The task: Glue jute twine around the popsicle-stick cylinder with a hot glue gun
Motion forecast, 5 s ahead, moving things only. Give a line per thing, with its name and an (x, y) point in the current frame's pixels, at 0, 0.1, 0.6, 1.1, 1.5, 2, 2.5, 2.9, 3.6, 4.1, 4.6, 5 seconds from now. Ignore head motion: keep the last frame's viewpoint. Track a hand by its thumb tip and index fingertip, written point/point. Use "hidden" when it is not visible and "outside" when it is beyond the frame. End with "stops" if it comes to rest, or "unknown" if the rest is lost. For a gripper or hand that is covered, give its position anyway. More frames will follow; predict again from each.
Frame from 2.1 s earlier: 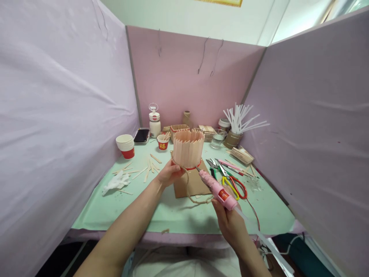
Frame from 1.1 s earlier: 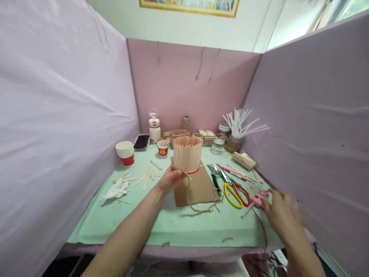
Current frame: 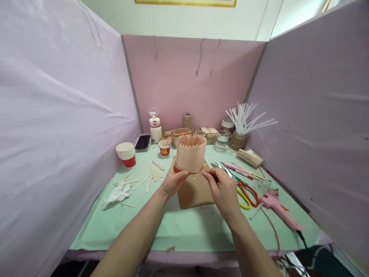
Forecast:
jute twine piece: (199, 173) (202, 172) (204, 173) (204, 174) (199, 169) (192, 168) (190, 173) (191, 170) (190, 170) (192, 170) (191, 170) (195, 173)
left hand: (189, 172)/(186, 153) (190, 173)/(186, 153) (190, 174)/(189, 155) (187, 171)/(193, 160) (180, 164)/(191, 160) (177, 159)/(180, 153) (185, 166)/(182, 157) (185, 163)/(176, 152) (189, 167)/(178, 155) (191, 169)/(177, 154) (188, 165)/(177, 152) (182, 162)/(183, 152)
right hand: (206, 172)/(205, 176) (207, 171)/(206, 176) (207, 170)/(207, 174) (204, 170)/(212, 178) (198, 166)/(198, 162) (194, 165)/(192, 158) (192, 170)/(191, 162) (193, 169)/(192, 160) (193, 169)/(192, 163) (194, 168)/(193, 163) (193, 169)/(193, 160) (195, 180)/(195, 171)

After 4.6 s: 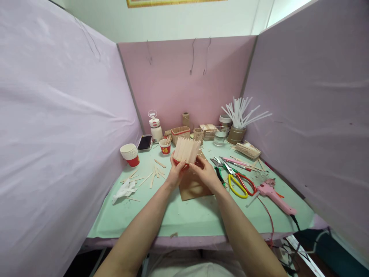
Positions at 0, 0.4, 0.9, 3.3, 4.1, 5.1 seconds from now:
pink hot glue gun: (273, 195) (273, 195) (273, 195) hidden (202, 191) (207, 192)
jute twine piece: (189, 165) (192, 167) (176, 182) (185, 196) stops
left hand: (185, 160)/(176, 149) (179, 158)/(180, 149) (166, 156)/(181, 147) (174, 169)/(183, 160) (175, 169)/(185, 158) (173, 167)/(182, 155)
right hand: (190, 164)/(191, 155) (192, 174)/(192, 166) (179, 206)/(176, 189) unknown

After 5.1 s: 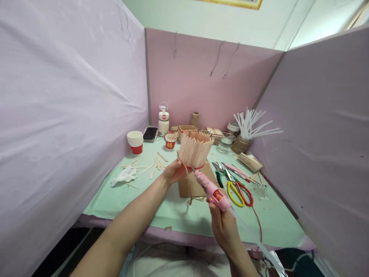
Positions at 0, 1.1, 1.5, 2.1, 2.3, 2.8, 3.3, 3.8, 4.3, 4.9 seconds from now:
popsicle-stick cylinder: (195, 150) (193, 148) (193, 148) (195, 149) (197, 149) (196, 149) (197, 148) (199, 150) (200, 153) (203, 154)
pink hot glue gun: (214, 192) (231, 186) (236, 184) (262, 202) (271, 206) stops
jute twine piece: (190, 191) (189, 188) (188, 187) (192, 187) (198, 187) (199, 166) (202, 166) (205, 166) (207, 168) (208, 188)
left hand: (182, 161)/(191, 152) (181, 159)/(190, 152) (180, 157)/(192, 149) (185, 159)/(192, 149) (189, 161)/(192, 148) (191, 162)/(188, 145) (191, 161)/(191, 146) (191, 162)/(194, 147) (191, 162)/(197, 149) (189, 155)/(201, 156)

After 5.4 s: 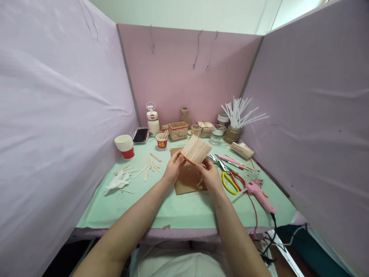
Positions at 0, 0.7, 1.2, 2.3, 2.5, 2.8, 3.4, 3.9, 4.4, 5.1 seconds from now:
popsicle-stick cylinder: (195, 150) (193, 150) (182, 144) (176, 142) (177, 142) (176, 142) (178, 143) (185, 147) stops
pink hot glue gun: (258, 193) (258, 193) (258, 193) (258, 193) (257, 188) (257, 190) (250, 176) (202, 186) stops
jute twine piece: (200, 180) (199, 182) (194, 165) (180, 177) (181, 178) (181, 178) (184, 181) (187, 185) (189, 186) (190, 187)
left hand: (184, 155)/(185, 150) (191, 163)/(185, 150) (180, 154)/(177, 146) (166, 153)/(177, 144) (166, 154)/(177, 145) (166, 153)/(177, 144) (168, 155)/(179, 147) (176, 162)/(185, 153) stops
right hand: (196, 163)/(198, 156) (195, 163)/(199, 156) (192, 167)/(197, 159) (250, 177)/(257, 174) (249, 187)/(257, 184) (250, 191)/(260, 191) (247, 179)/(235, 178) (206, 193)/(200, 181) (203, 194)/(198, 186) (203, 195)/(198, 188)

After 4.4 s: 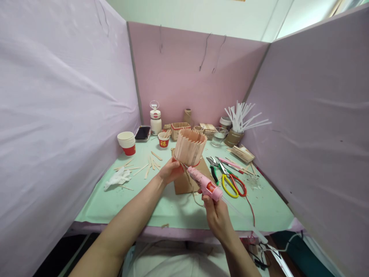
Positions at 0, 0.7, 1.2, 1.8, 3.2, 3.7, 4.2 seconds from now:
popsicle-stick cylinder: (190, 148) (191, 148) (189, 147) (188, 146) (187, 146) (183, 145) (186, 146)
pink hot glue gun: (206, 185) (206, 185) (210, 185) (213, 184) (219, 182) (253, 184) (265, 199)
jute twine piece: (191, 186) (191, 187) (190, 185) (188, 182) (186, 182) (179, 183) (183, 184)
left hand: (181, 162)/(190, 152) (182, 162)/(189, 151) (180, 161)/(186, 154) (179, 159)/(185, 146) (176, 156)/(186, 149) (167, 149)/(188, 148) (172, 152)/(188, 149)
right hand: (205, 194)/(199, 186) (204, 195)/(199, 189) (207, 195)/(203, 186) (211, 193)/(204, 189) (215, 191)/(208, 183) (249, 186)/(251, 190) (229, 183)/(228, 177)

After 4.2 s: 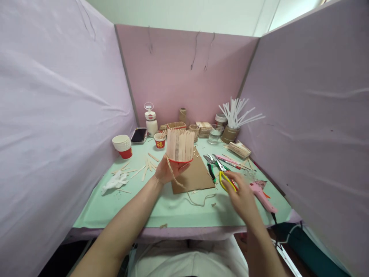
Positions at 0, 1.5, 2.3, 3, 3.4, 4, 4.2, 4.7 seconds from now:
popsicle-stick cylinder: (180, 146) (186, 148) (187, 149) (190, 148) (189, 150) (188, 151) (187, 150) (181, 146)
jute twine piece: (179, 184) (194, 165) (196, 164) (197, 180) (198, 182) (195, 179) (195, 179) (184, 168)
left hand: (167, 153)/(183, 149) (177, 160)/(185, 148) (177, 157)/(186, 152) (179, 154)/(184, 152) (186, 160)/(186, 158) (186, 161)/(185, 155) (184, 159)/(184, 154) (178, 156)/(177, 146)
right hand: (225, 180)/(224, 175) (198, 165)/(197, 168) (196, 161)/(198, 165) (197, 160)/(200, 165) (195, 161)/(198, 165) (194, 162)/(196, 166) (194, 164)/(196, 164) (185, 172)/(185, 174)

